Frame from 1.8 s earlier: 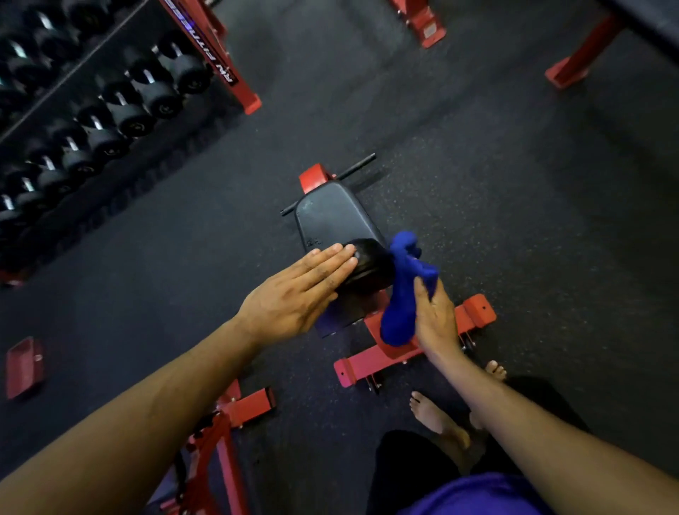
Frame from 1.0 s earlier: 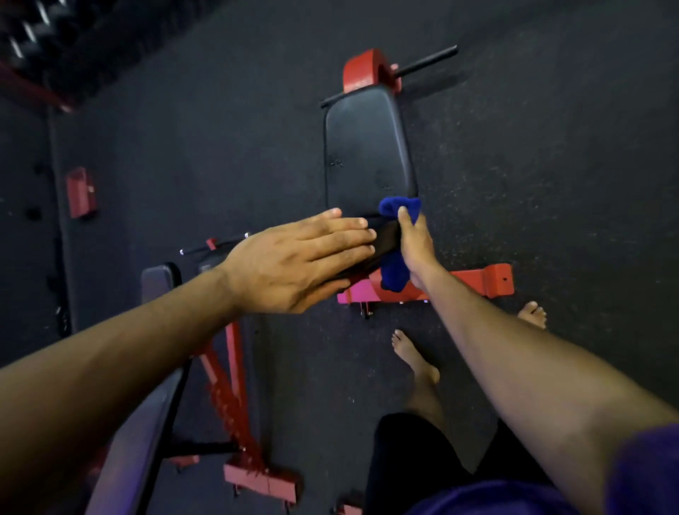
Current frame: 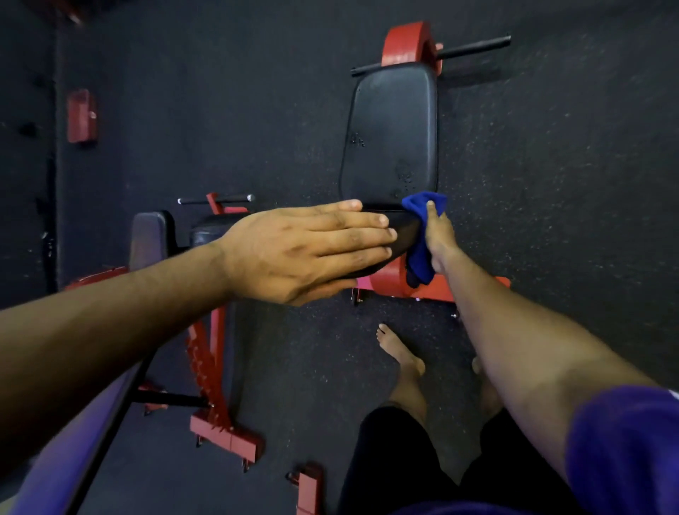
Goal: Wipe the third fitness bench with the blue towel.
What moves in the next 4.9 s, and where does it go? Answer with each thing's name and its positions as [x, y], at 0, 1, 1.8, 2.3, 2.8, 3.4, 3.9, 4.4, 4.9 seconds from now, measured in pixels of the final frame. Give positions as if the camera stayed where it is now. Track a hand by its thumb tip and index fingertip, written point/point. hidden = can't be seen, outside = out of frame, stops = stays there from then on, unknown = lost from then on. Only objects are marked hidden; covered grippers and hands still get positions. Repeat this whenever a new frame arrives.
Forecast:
blue towel: [421, 231] [516, 200] [496, 166] [393, 175] [355, 204] [373, 206] [410, 208] [373, 199] [385, 143]
left hand: [355, 267]/[381, 231] [350, 255]/[364, 197] [295, 198]/[280, 169] [294, 197]/[279, 173] [286, 182]/[279, 178] [281, 186]/[284, 183] [282, 185]/[285, 183] [279, 188]/[287, 184] [258, 180]/[237, 178]
right hand: [430, 200]/[422, 214] [523, 154]/[511, 165] [473, 124]/[464, 141] [372, 157]/[375, 164] [329, 200]/[340, 211] [346, 200]/[354, 207] [385, 201]/[395, 203] [356, 193]/[359, 197] [346, 115]/[351, 134]

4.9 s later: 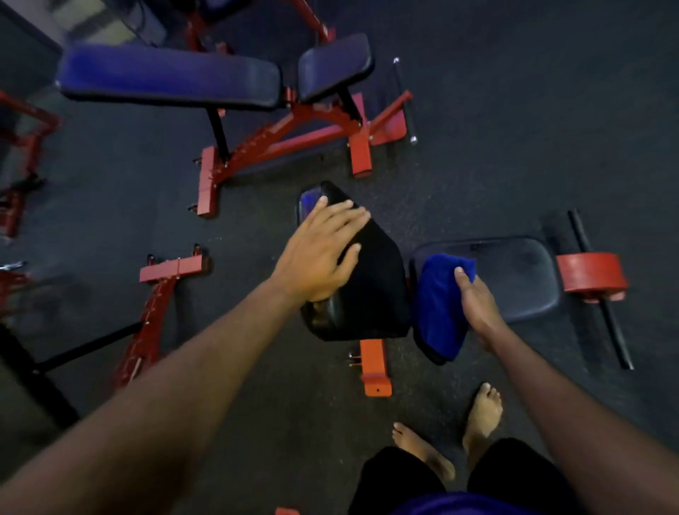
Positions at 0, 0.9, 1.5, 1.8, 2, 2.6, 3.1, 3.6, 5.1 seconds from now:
blue towel: [441, 306] [342, 223] [350, 275] [349, 204] [346, 270] [419, 273] [360, 235] [374, 256] [380, 301]
left hand: [355, 246]/[361, 218] [310, 249]/[300, 220] [308, 250]/[302, 222] [309, 249]/[301, 221] [308, 249]/[301, 221] [320, 226]/[313, 189] [325, 213]/[319, 182] [324, 214]/[318, 184] [331, 257]/[322, 222]
right hand: [458, 269]/[448, 272] [330, 232]/[330, 199] [332, 291]/[339, 251] [331, 200]/[342, 172] [326, 301]/[329, 261] [429, 225]/[414, 236] [359, 226]/[368, 209] [367, 246]/[378, 236] [383, 286]/[391, 272]

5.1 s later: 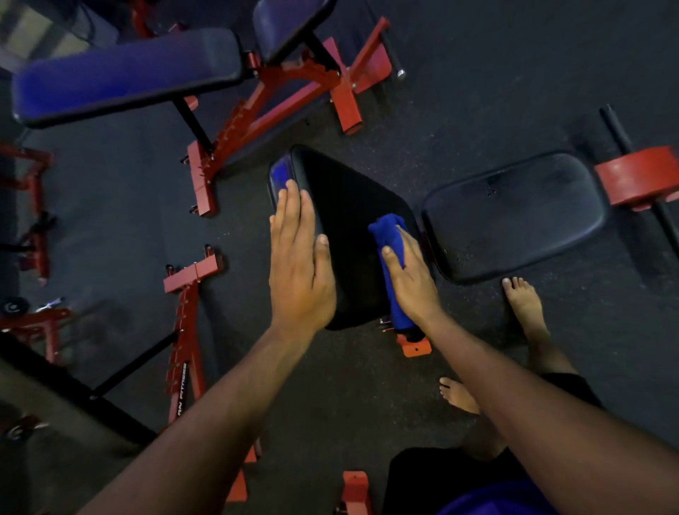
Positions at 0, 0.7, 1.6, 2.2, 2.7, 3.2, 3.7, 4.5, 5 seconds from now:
blue towel: [394, 268] [420, 303] [418, 227] [400, 201] [407, 214] [427, 229] [424, 242] [431, 272] [442, 294]
left hand: [318, 236]/[300, 196] [317, 240]/[299, 196] [326, 199]/[294, 161] [327, 202]/[298, 162] [328, 205]/[297, 162] [328, 206]/[297, 162] [337, 207]/[300, 160] [339, 213]/[304, 158] [337, 206]/[301, 156]
right hand: [393, 251]/[399, 232] [422, 278]/[419, 269] [412, 212]/[416, 204] [395, 198]/[398, 189] [405, 220]/[408, 209] [426, 214]/[424, 214] [420, 237]/[426, 229] [430, 260]/[429, 250] [447, 276]/[446, 272]

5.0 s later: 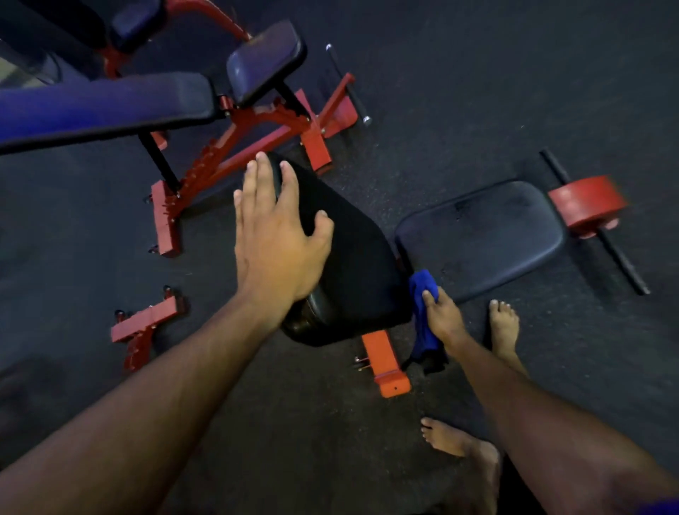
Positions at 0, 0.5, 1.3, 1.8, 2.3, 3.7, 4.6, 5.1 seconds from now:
blue towel: [424, 315] [580, 325] [555, 208] [542, 189] [548, 201] [530, 181] [500, 180] [417, 210]
left hand: [317, 208]/[277, 156] [414, 285]/[402, 227] [495, 243]/[476, 216] [494, 242]/[475, 216] [493, 242]/[475, 215] [491, 240]/[472, 214] [480, 231]/[451, 224] [477, 240]/[444, 237]
right hand: [428, 295]/[426, 293] [566, 296]/[560, 300] [554, 195]/[551, 186] [539, 184]/[536, 184] [540, 187]/[538, 180] [510, 174]/[507, 177] [480, 186]/[467, 192] [409, 213]/[398, 218]

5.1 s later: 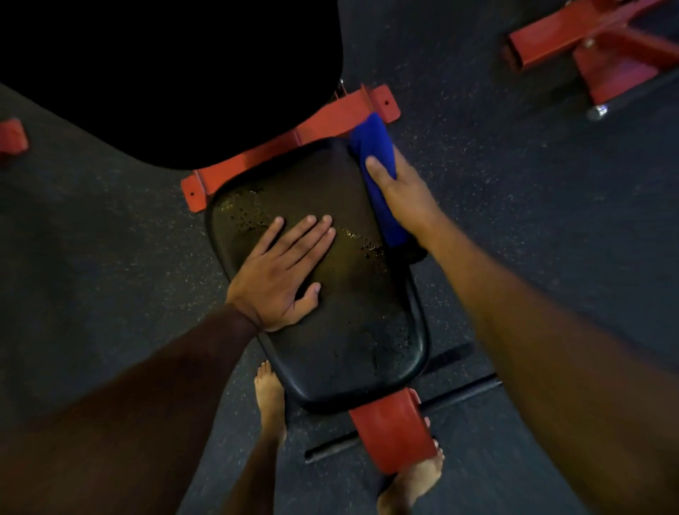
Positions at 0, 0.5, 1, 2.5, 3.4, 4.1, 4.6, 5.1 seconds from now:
blue towel: [382, 178] [423, 292] [382, 144] [291, 388] [280, 376] [284, 371] [173, 233] [298, 369]
left hand: [317, 280]/[325, 226] [318, 279]/[326, 224] [320, 280]/[327, 227] [294, 286]/[336, 310] stops
right hand: [369, 159]/[368, 144] [409, 253]/[400, 241] [384, 126]/[384, 112] [298, 415]/[319, 428] [285, 393]/[294, 421] [288, 392]/[295, 418] [182, 247]/[210, 280] [323, 355]/[378, 366]

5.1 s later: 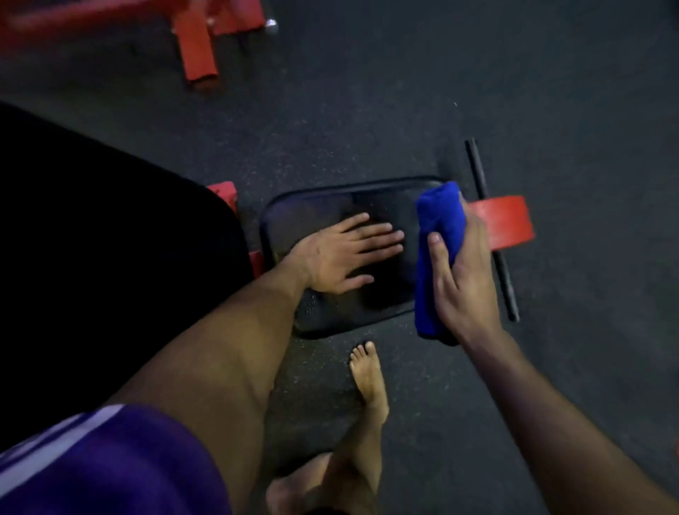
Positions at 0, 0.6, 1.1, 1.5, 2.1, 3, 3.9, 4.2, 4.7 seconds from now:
blue towel: [437, 253] [312, 171] [278, 205] [274, 250] [279, 253] [287, 310] [307, 244] [345, 168] [305, 221]
left hand: [370, 274]/[396, 240] [366, 254]/[326, 246] [364, 255]/[324, 247] [364, 257]/[324, 247] [373, 259]/[339, 263] [372, 260]/[337, 265] [372, 258]/[338, 264] [372, 277]/[330, 278] [165, 281]/[88, 235]
right hand: [430, 228]/[444, 198] [308, 183]/[270, 167] [266, 215]/[248, 232] [272, 271]/[253, 283] [281, 256]/[255, 283] [288, 303]/[275, 333] [295, 251]/[269, 271] [337, 174]/[301, 178] [318, 245]/[277, 243]

